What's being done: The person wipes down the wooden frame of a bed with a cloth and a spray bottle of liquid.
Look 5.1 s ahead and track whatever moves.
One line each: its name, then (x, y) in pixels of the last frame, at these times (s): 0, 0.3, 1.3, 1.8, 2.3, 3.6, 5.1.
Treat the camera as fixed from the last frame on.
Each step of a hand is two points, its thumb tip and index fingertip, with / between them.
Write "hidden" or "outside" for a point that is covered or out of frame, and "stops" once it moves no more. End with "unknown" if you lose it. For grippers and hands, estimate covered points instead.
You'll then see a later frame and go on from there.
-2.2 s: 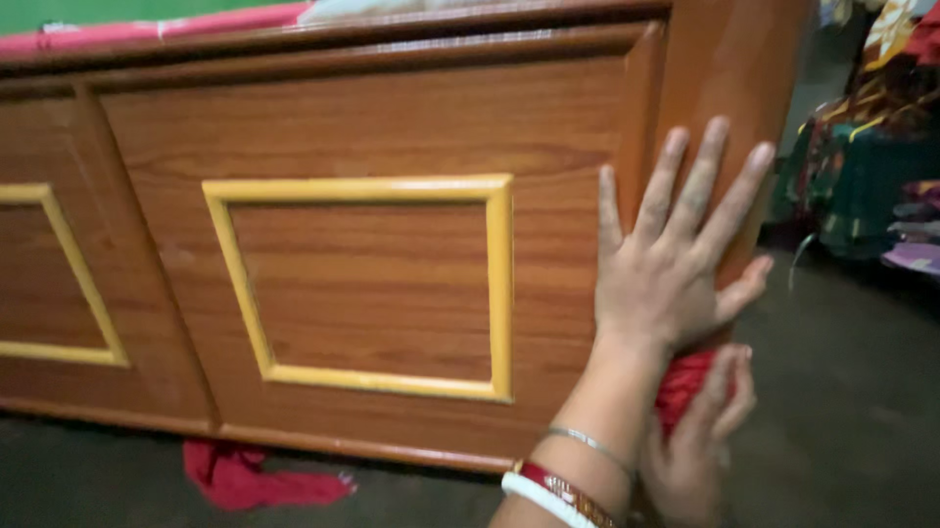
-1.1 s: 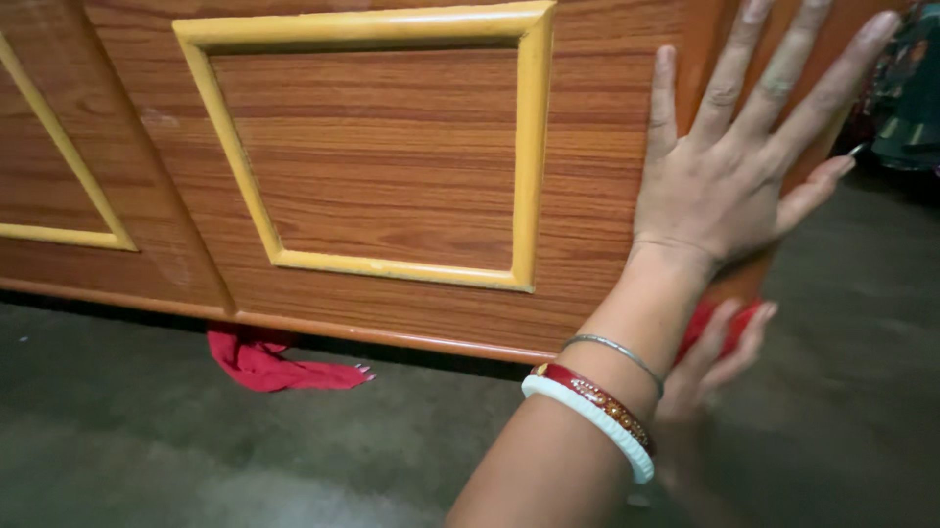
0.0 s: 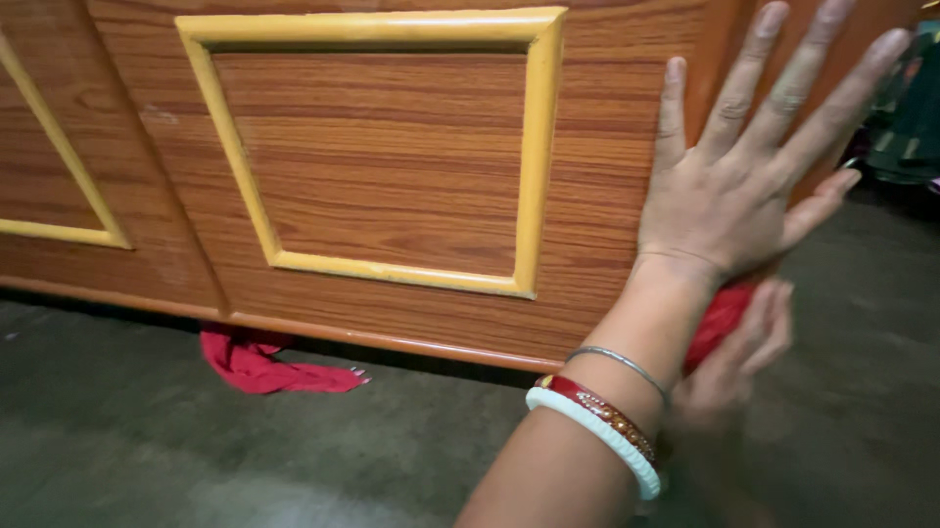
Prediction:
red cloth: (720, 323) (713, 363) (708, 361) (742, 302) (793, 209) (915, 140) outside
left hand: (842, 171)/(889, 71) (835, 167)/(886, 59) (834, 171)/(880, 68) (893, 163)/(896, 39) (897, 43)/outside outside outside
right hand: (673, 328)/(772, 287) (671, 351)/(777, 319) (665, 357)/(759, 323) (689, 311)/(809, 266) (723, 229)/(893, 171) (808, 184)/outside outside

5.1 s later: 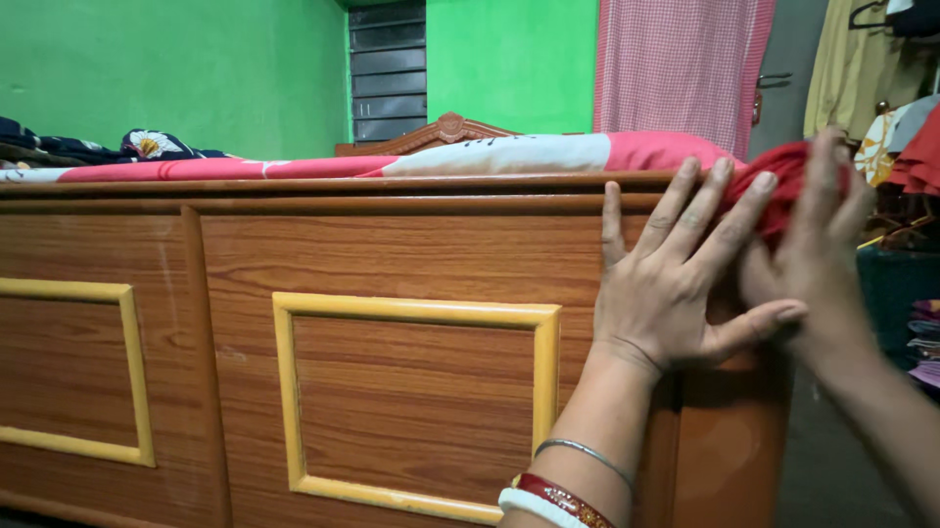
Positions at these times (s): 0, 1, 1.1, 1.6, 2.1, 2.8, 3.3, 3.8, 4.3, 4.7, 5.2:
red cloth: (781, 183) (766, 182) (774, 176) (779, 189) (746, 338) (682, 169) (727, 203) (705, 204) (761, 194) (688, 203) (844, 125)
left hand: (799, 320)/(762, 183) (808, 336)/(772, 190) (810, 335)/(770, 188) (817, 331)/(776, 183) (801, 310)/(741, 171) (788, 315)/(728, 174) (690, 206)/(620, 129) (677, 203)/(608, 113) (685, 207)/(599, 117) (673, 214)/(592, 123) (677, 218)/(608, 121)
right hand: (737, 215)/(838, 120) (733, 218)/(820, 122) (713, 230)/(757, 132) (720, 251)/(784, 146) (743, 417)/(717, 360) (699, 204)/(682, 155) (728, 214)/(741, 154) (711, 209)/(726, 177) (758, 187)/(768, 158) (706, 216)/(705, 175) (695, 185)/(697, 167)

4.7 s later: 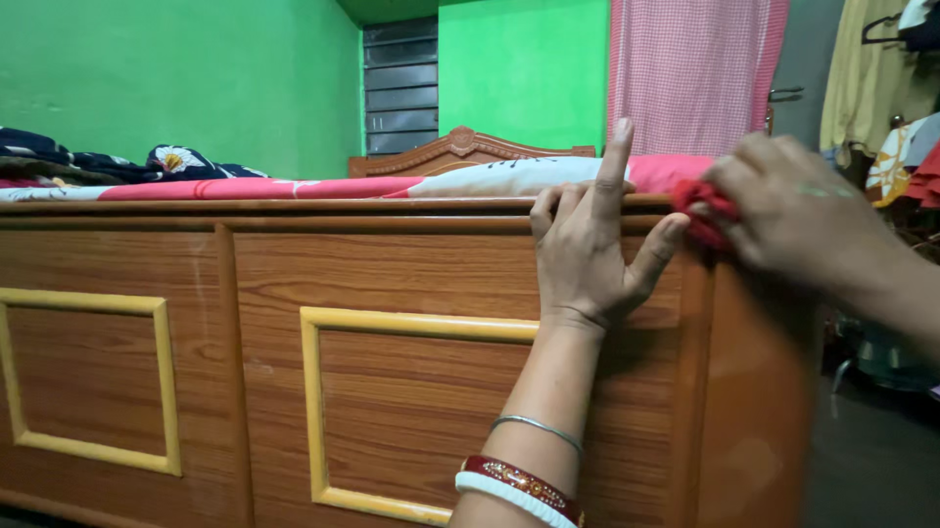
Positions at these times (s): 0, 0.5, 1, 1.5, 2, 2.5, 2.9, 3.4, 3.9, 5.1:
red cloth: (702, 211) (855, 138) (743, 201) (715, 217) (629, 204) (802, 225) (792, 223) (780, 221) (545, 204) (583, 224)
left hand: (691, 221)/(614, 134) (694, 225)/(628, 133) (696, 223)/(623, 133) (688, 220)/(620, 125) (690, 237)/(616, 123) (688, 227)/(603, 131) (688, 237)/(613, 134) (679, 235)/(636, 128) (586, 224)/(518, 131) (569, 221)/(507, 143)
right hand: (719, 224)/(719, 184) (710, 194)/(711, 177) (748, 181)/(737, 178) (712, 220)/(727, 183) (625, 220)/(639, 187) (795, 210)/(791, 189) (613, 218)/(616, 178) (767, 221)/(775, 188) (548, 218)/(561, 192) (584, 224)/(599, 202)

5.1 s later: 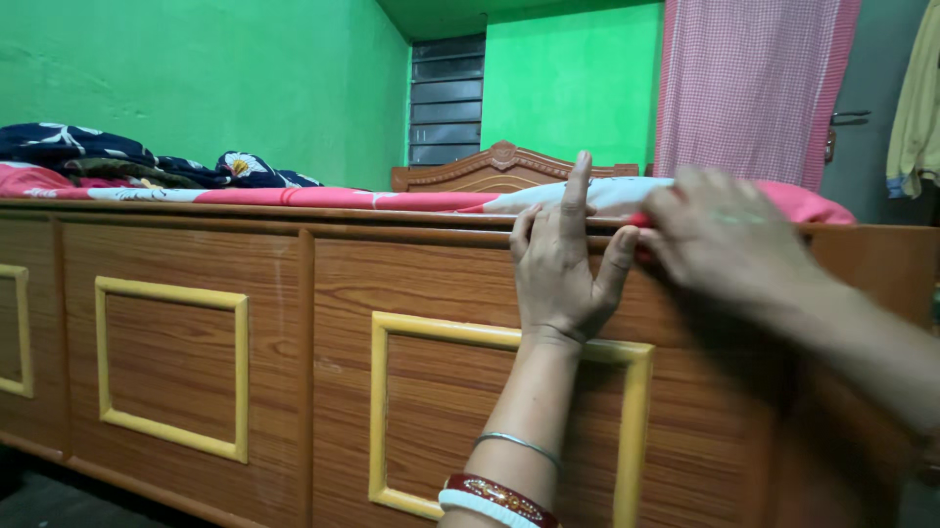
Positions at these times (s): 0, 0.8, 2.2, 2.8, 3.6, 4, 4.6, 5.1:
red cloth: (645, 235) hidden (850, 236) (926, 235) (864, 221) (791, 212) (814, 222) (813, 238)
left hand: (636, 231)/(577, 157) (652, 229)/(585, 161) (777, 256)/(701, 180) (803, 230)/(723, 167) (823, 245)/(741, 208) (823, 252)/(747, 181) (846, 297)/(769, 174) (918, 296)/(754, 221)
right hand: (645, 235)/(661, 214) (603, 224)/(615, 192) (774, 222)/(791, 191) (858, 230)/(859, 218) (842, 239)/(868, 199) (784, 238)/(805, 209) (771, 261)/(787, 214) (791, 270)/(810, 231)

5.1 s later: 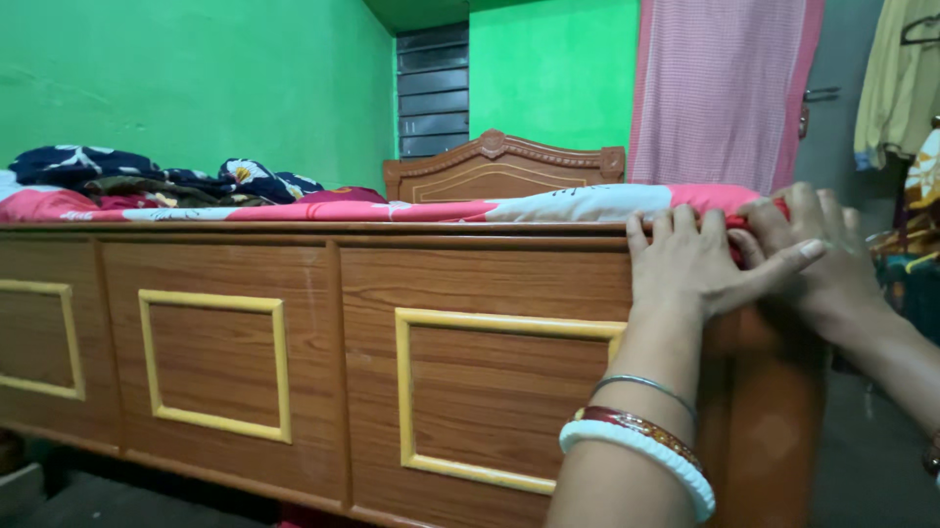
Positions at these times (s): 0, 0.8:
red cloth: (749, 220) (688, 222)
left hand: (814, 262)/(703, 207) (641, 243)/(597, 192)
right hand: (733, 247)/(747, 214) (671, 234)/(682, 209)

